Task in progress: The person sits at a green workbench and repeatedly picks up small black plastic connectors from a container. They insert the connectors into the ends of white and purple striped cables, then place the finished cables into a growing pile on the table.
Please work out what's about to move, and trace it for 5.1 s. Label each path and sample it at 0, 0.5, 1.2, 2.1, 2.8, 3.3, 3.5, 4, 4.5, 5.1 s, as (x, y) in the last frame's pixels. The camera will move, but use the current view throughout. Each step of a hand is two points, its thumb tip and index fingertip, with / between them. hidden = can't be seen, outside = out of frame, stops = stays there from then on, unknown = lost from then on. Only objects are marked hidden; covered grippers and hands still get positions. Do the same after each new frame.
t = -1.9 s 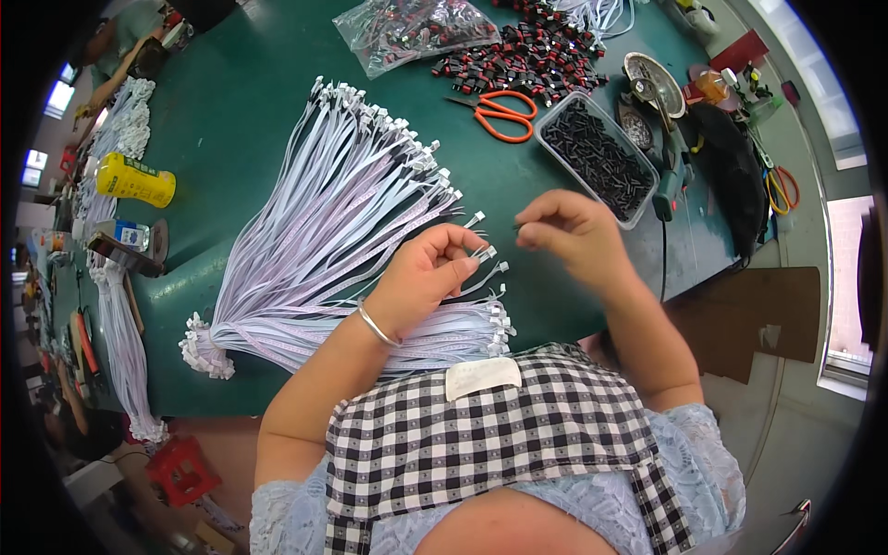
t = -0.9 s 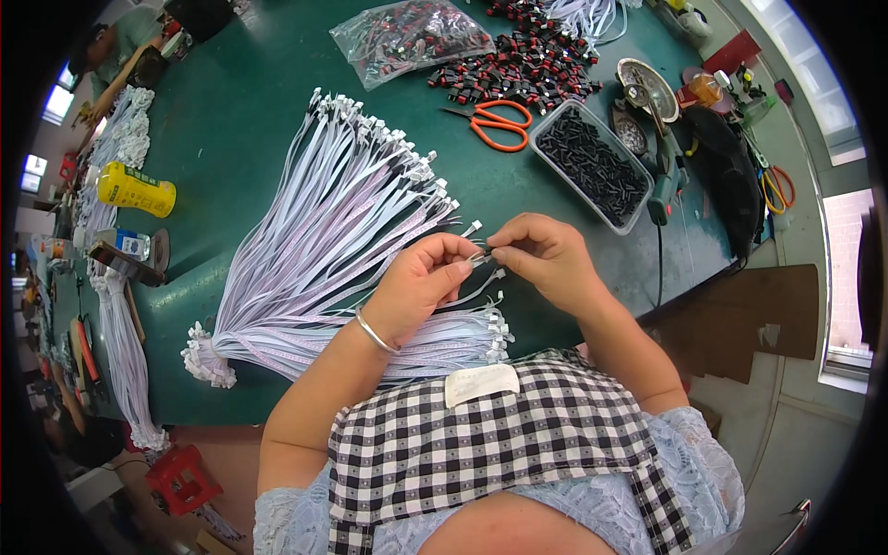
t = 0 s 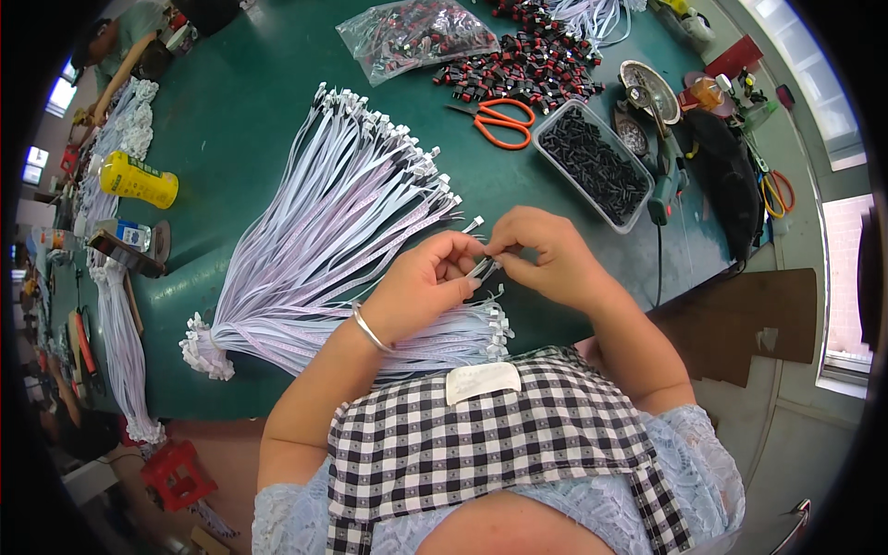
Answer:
white and purple ribbon cable: (479, 271) (479, 276) (442, 243) (426, 218) hidden hidden hidden hidden hidden hidden
white and purple ribbon cable: (480, 285) (480, 285) (480, 285) (477, 280) (474, 242) (469, 247) (465, 244) (460, 241) (462, 243) (471, 252)
small black connector sleeve: hidden hidden hidden hidden hidden hidden (527, 249) (484, 244) (477, 246) (477, 260)
left hand: (476, 283)/(481, 253) (474, 281)/(474, 243) (407, 266)/(410, 246) (467, 293)/(469, 268) (459, 257)/(466, 239) (468, 259)/(470, 252) (468, 255)/(466, 250) (464, 252)/(463, 248) (466, 253)/(465, 248) (462, 276)/(465, 248)
right hand: (502, 259)/(496, 250) (495, 276)/(487, 268) (605, 182)/(602, 167) (571, 297)/(568, 292) (542, 344)/(530, 340) (533, 254)/(535, 247) (533, 253)/(532, 245) (491, 247)/(491, 238) (486, 250)/(486, 241) (483, 259)/(482, 255)

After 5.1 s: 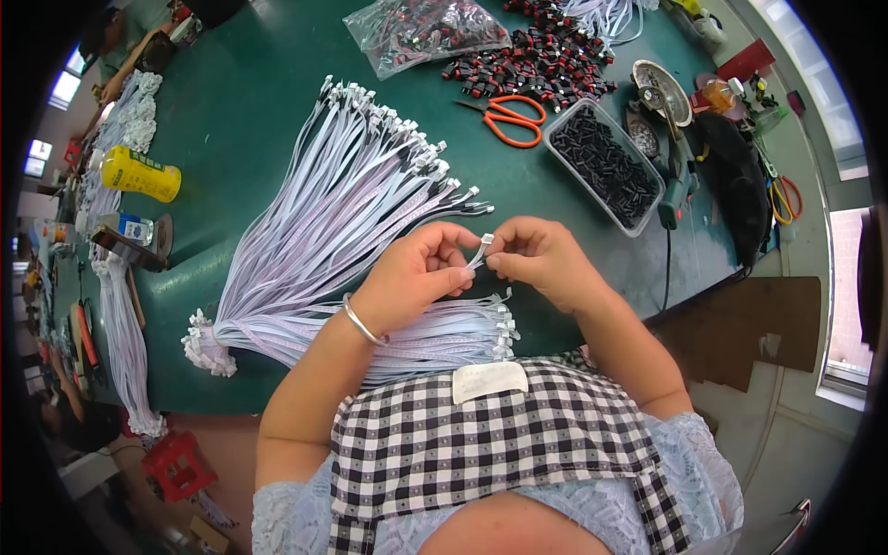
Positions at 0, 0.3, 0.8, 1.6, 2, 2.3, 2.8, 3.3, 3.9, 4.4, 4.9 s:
white and purple ribbon cable: (479, 254) (477, 225) (457, 212) hidden hidden hidden hidden hidden hidden hidden hidden
white and purple ribbon cable: hidden hidden (454, 256) (474, 239) (477, 253) (458, 251) (458, 258) stops
small black connector sleeve: hidden hidden hidden hidden hidden hidden (523, 248) (484, 255) stops
left hand: (468, 276)/(472, 247) (464, 246)/(466, 218) (437, 240)/(442, 229) (464, 257)/(470, 239) (471, 262)/(472, 249) (465, 265)/(470, 257) (466, 267)/(477, 261) (467, 268)/(477, 271) stops
right hand: (490, 259)/(489, 255) (483, 237)/(483, 236) (610, 194)/(609, 182) (602, 184)/(610, 177) (611, 179)/(618, 173) (570, 240)/(570, 236) (528, 254)/(530, 245) (491, 256)/(488, 250) stops

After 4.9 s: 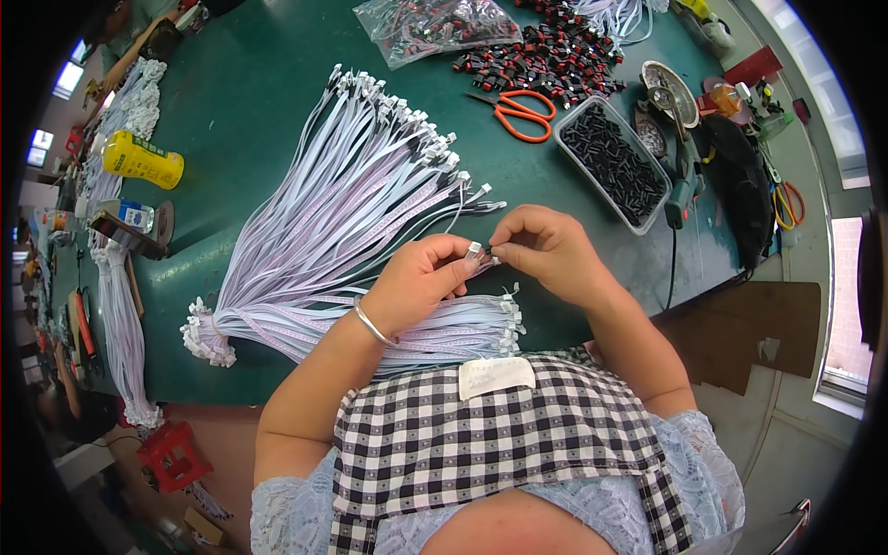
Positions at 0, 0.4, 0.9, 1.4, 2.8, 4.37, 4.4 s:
left hand: (476, 263)/(484, 262) (478, 265)/(484, 265) (480, 272)/(484, 261) (462, 281)/(470, 235) (468, 279)/(480, 258) (472, 265)/(468, 258) (472, 265)/(467, 258)
right hand: (499, 249)/(496, 246) (496, 254)/(496, 247) (503, 262)/(496, 251) (496, 262)/(482, 206) (619, 175)/(612, 169) (610, 172)/(612, 165) (610, 171)/(612, 164)

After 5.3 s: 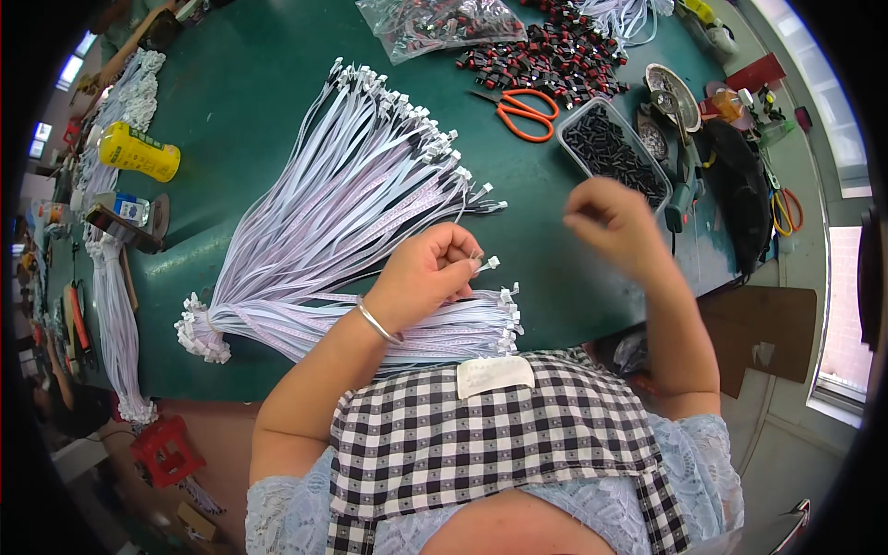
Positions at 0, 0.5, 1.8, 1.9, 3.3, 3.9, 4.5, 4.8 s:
white and purple ribbon cable: (484, 266) (487, 264) (487, 266) (487, 265) (481, 272) (477, 213) hidden hidden
small black connector sleeve: (566, 218) (530, 242) (491, 253) (488, 253) (489, 265) hidden hidden hidden
left hand: (475, 267)/(477, 256) (480, 265)/(477, 259) (482, 264)/(478, 261) (483, 264)/(479, 261) (461, 276)/(472, 244) (464, 223)/(461, 206) (475, 286)/(477, 268) (481, 280)/(485, 272)
right hand: (574, 221)/(573, 210) (539, 246)/(544, 236) (504, 256)/(498, 244) (502, 258)/(497, 246) (502, 267)/(493, 258) (507, 224)/(500, 203) (612, 179)/(616, 173) (614, 177)/(618, 173)

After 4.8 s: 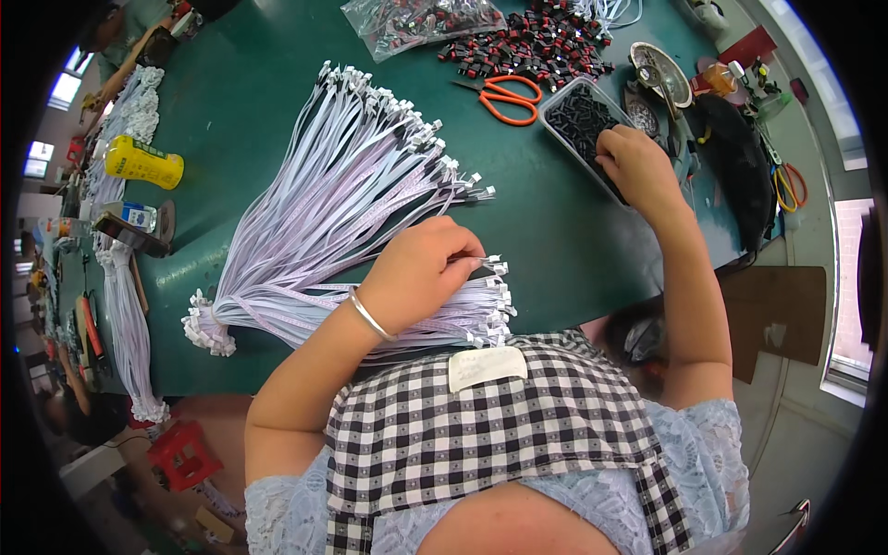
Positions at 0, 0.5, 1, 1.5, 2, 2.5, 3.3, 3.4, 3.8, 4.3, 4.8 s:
white and purple ribbon cable: (486, 261) (470, 246) (465, 238) (458, 235) (458, 235) (458, 234) (468, 247) (469, 246) (470, 215) (462, 209) hidden
white and purple ribbon cable: hidden hidden hidden hidden hidden hidden hidden hidden (463, 238) (468, 228) (482, 227)
left hand: (471, 264)/(474, 256) (469, 254)/(470, 248) (465, 250)/(468, 243) (463, 248)/(465, 236) (463, 246)/(463, 236) (463, 244)/(466, 235) (448, 257)/(453, 225) (450, 253)/(454, 223) (443, 219)/(450, 205) (440, 218)/(448, 214) (466, 232)/(468, 216)
right hand: (603, 156)/(606, 151) (611, 147)/(609, 142) (561, 230)/(550, 222) (494, 232)/(493, 223) (487, 234)/(486, 225) (483, 242)/(482, 233) (476, 254)/(469, 212) (475, 252)/(469, 212) (473, 224)/(469, 182) (492, 243)/(494, 228) (490, 238)/(499, 236)

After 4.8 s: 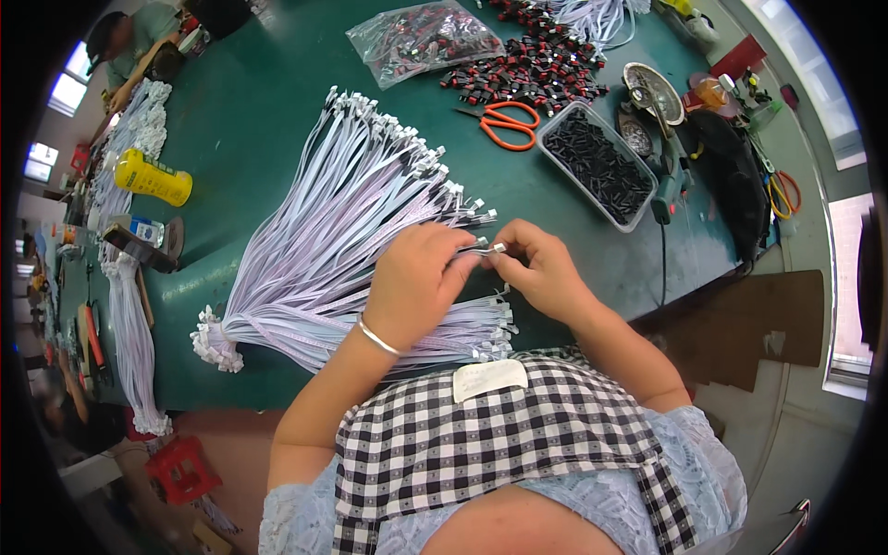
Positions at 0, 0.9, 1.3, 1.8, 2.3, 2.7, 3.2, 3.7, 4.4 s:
white and purple ribbon cable: (481, 250) (476, 243) (472, 243) (458, 247) (452, 246) (455, 247) (459, 250) (458, 250) (471, 253)
small black connector sleeve: hidden hidden hidden hidden (503, 247) (484, 249) (479, 250) (475, 250) (467, 247)
left hand: (466, 255)/(468, 240) (478, 264)/(485, 253) (478, 271)/(487, 258) (466, 258)/(472, 245) (463, 259)/(465, 250) (465, 261)/(467, 252) (467, 263)/(467, 253) (463, 263)/(465, 253) (451, 258)/(452, 242)
right hand: (489, 260)/(497, 257) (593, 165)/(599, 161) (596, 161)/(601, 157) (561, 239)/(558, 232) (509, 254)/(504, 243) (495, 253)/(492, 243) (490, 254)/(486, 244) (488, 254)/(483, 244) (479, 253)/(474, 234)

